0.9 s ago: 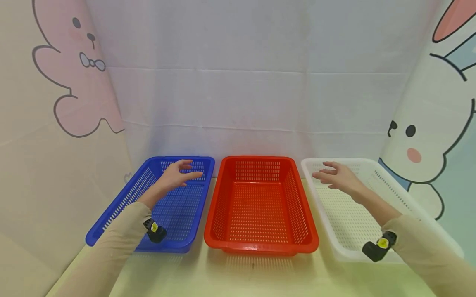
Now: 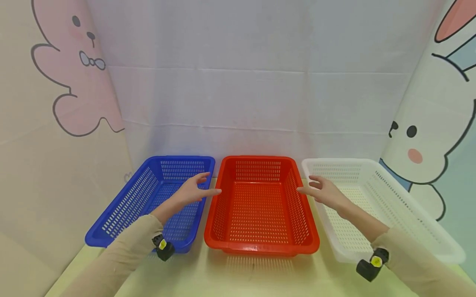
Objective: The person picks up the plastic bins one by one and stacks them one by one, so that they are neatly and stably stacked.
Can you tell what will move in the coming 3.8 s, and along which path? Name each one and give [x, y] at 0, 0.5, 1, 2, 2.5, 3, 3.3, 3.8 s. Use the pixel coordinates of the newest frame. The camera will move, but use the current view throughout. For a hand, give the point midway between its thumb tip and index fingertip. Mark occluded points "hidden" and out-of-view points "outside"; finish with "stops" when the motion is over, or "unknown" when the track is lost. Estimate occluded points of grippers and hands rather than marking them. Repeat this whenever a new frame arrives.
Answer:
red plastic basket: [260, 205] [260, 205] [260, 205] [261, 204] [255, 195] [244, 190] [234, 184] [213, 172]
left hand: [212, 182] [217, 188] [222, 196] [217, 204] [206, 188] [193, 181] [182, 175] [161, 164]
right hand: [304, 182] [299, 190] [301, 199] [304, 202] [299, 189] [290, 183] [282, 178] [261, 167]

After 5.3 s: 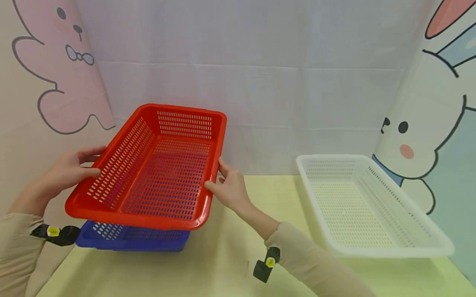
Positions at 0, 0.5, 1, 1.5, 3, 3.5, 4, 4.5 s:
red plastic basket: [161, 169] [153, 173] [149, 178] [150, 188] [155, 200] stops
left hand: [104, 159] [97, 164] [93, 169] [97, 183] [107, 198] [108, 201] [103, 200] [106, 203]
right hand: [211, 167] [204, 171] [199, 176] [197, 183] [198, 192] [198, 195] stops

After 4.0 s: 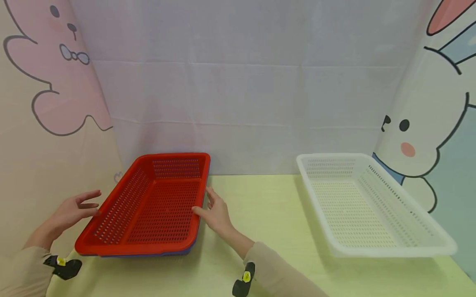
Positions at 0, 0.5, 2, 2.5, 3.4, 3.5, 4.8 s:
red plastic basket: [155, 205] [155, 205] [167, 203] [173, 202] [184, 201] [186, 200] [191, 199]
blue plastic basket: [142, 255] [142, 255] [156, 251] [162, 250] [174, 248] [177, 247] [184, 246]
left hand: [101, 202] [104, 205] [121, 202] [126, 201] [138, 199] [140, 198] [146, 198]
right hand: [198, 196] [197, 200] [209, 200] [214, 200] [226, 199] [227, 199] [236, 198]

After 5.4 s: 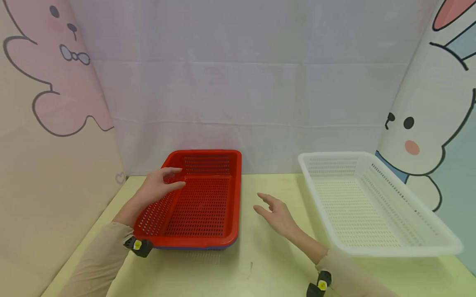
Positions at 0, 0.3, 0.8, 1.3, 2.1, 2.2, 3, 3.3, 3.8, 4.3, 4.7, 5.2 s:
white plastic basket: [363, 202] [363, 202] [363, 202] [363, 202] [363, 202] [363, 202] [362, 203] [362, 203] [354, 203] [339, 197] [323, 193] [302, 190]
left hand: [181, 177] [226, 174] [268, 178] [297, 192] [311, 197] [312, 198] [322, 207] [327, 211] [315, 212] [297, 203] [279, 198] [252, 187]
right hand: [255, 200] [267, 200] [289, 197] [326, 191] [390, 184] [395, 185] [407, 195] [408, 196] [399, 195] [382, 188] [367, 182] [347, 176]

